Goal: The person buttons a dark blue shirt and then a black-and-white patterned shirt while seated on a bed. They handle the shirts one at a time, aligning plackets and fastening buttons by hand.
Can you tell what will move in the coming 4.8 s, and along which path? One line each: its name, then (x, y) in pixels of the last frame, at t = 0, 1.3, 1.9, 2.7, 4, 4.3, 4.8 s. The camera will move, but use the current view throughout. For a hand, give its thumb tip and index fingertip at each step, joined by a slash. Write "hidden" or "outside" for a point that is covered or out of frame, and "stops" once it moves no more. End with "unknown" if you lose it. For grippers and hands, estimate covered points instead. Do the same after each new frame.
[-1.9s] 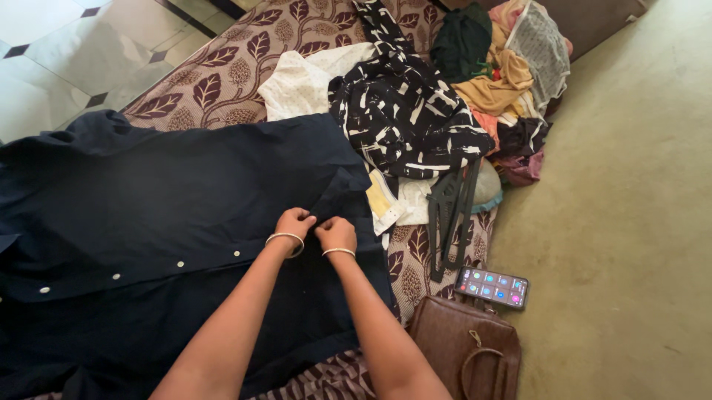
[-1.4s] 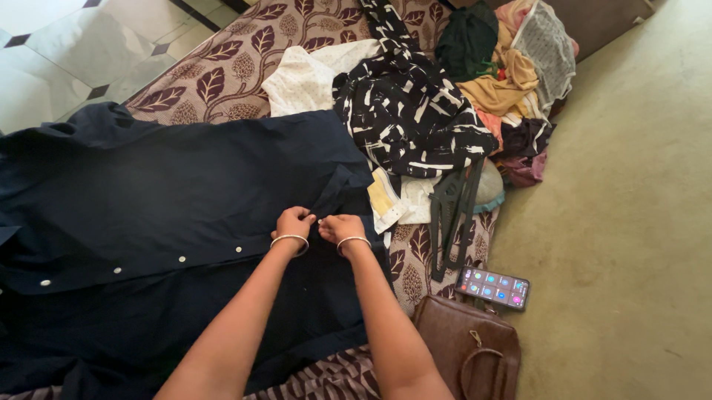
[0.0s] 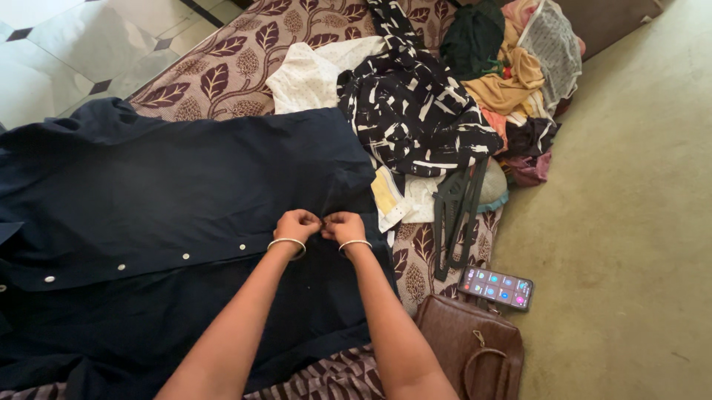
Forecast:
dark blue shirt on a hanger: (165, 238) (163, 236) (164, 238) (155, 243) (189, 241) (182, 247) (69, 293)
left hand: (317, 226)/(315, 223) (319, 219)/(315, 220) (322, 222)/(317, 222) (286, 263)/(287, 258) outside outside unknown
right hand: (325, 224)/(324, 220) (326, 221)/(340, 205) (326, 222)/(339, 203) (340, 227)/(345, 217) (266, 268)/(265, 260) (255, 277)/(253, 270) (51, 75)/(29, 10)

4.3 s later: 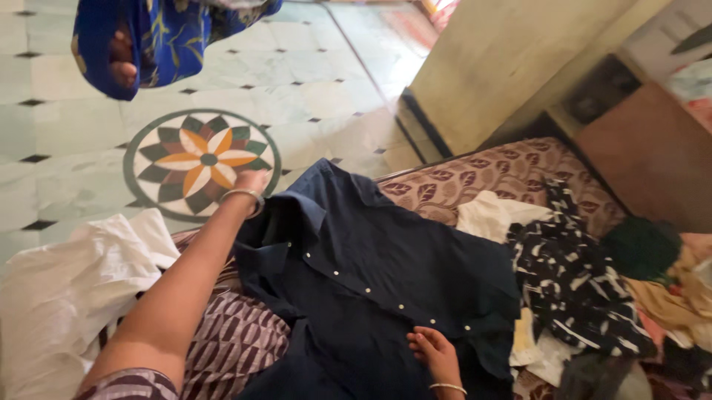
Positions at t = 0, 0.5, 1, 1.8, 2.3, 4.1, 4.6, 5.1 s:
dark blue shirt on a hanger: (373, 287) (425, 271) (530, 243) (584, 164) (598, 203) (37, 352) outside outside
left hand: (266, 168)/(267, 180) outside/(524, 9) outside outside outside unknown
right hand: (420, 335)/(416, 330) (551, 187)/(554, 167) outside unknown

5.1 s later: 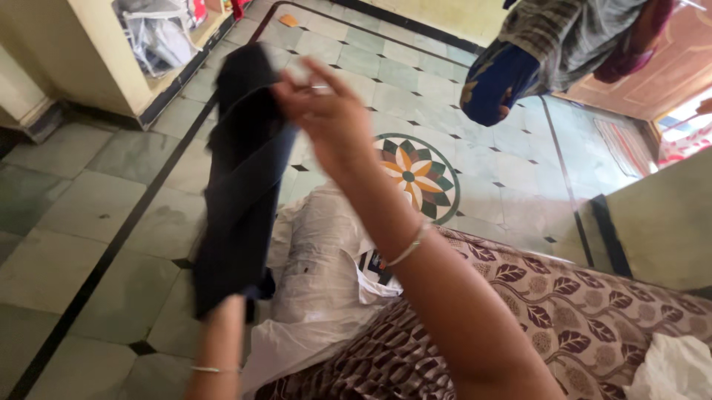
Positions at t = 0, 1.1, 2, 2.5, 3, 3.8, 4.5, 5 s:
dark blue shirt on a hanger: (239, 183) (320, 268) (358, 239) (404, 278) stops
left hand: (236, 275)/(246, 275) (347, 302)/(337, 271) (357, 285)/(361, 274) (333, 268)/(332, 259) outside/(488, 399) outside/(475, 388) outside/(470, 392) outside/(471, 394)
right hand: (299, 100)/(305, 62) (430, 253)/(423, 255) (450, 327)/(452, 321) outside outside outside outside outside

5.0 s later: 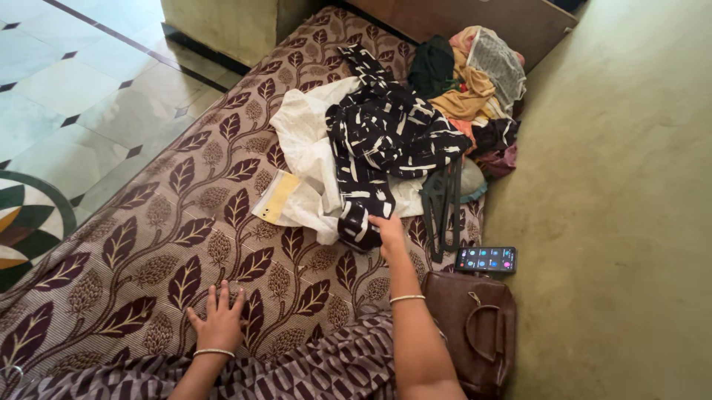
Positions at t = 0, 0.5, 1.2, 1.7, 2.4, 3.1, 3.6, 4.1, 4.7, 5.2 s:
black-and-white patterned shirt: (384, 139) (327, 190) (277, 235) (195, 248) (86, 386) (127, 311) (182, 300) (161, 287) (176, 285) (188, 271)
left hand: (246, 322)/(242, 289) (197, 273)/(222, 284) (230, 262)/(234, 261) (98, 242)/(115, 198) outside outside/(2, 288) (26, 315)/(40, 309) outside outside outside

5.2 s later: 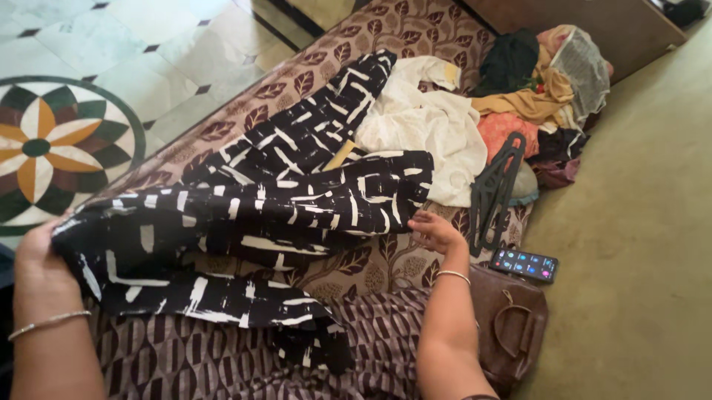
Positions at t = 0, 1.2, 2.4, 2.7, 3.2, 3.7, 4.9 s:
black-and-white patterned shirt: (256, 217) (249, 240) (298, 156) (292, 179) (314, 212) (310, 212) (313, 192)
left hand: (70, 208)/(80, 203) (11, 204)/(25, 198) (130, 213)/(124, 200) (177, 265)/(154, 228) (232, 360)/(224, 328) (243, 210)/(248, 217) (237, 207)/(238, 206)
right hand: (415, 226)/(416, 216) (534, 234)/(536, 222) (483, 198)/(482, 192) (445, 223)/(448, 220) (492, 235)/(501, 234) (329, 215)/(326, 206) (268, 232)/(254, 223)

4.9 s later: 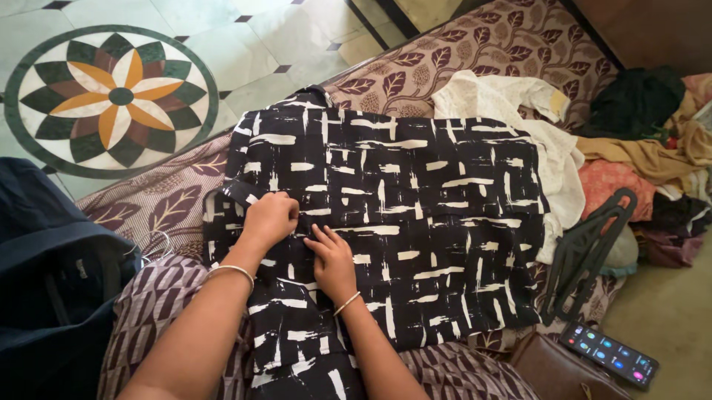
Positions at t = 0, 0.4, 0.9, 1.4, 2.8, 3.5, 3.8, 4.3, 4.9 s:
left hand: (293, 218)/(294, 218) (293, 206)/(289, 209) (288, 205)/(286, 207) (292, 209)/(291, 211) (330, 208)/(330, 204) (342, 214)/(339, 213) (342, 214)/(339, 213) (337, 217)/(332, 219) (342, 219)/(342, 220)
right hand: (319, 254)/(307, 241) (318, 244)/(311, 235) (298, 220)/(298, 212) (296, 221)/(299, 219) (344, 249)/(341, 249) (343, 225)/(351, 218) (346, 221)/(346, 217) (343, 224)/(346, 220) (347, 225)/(351, 222)

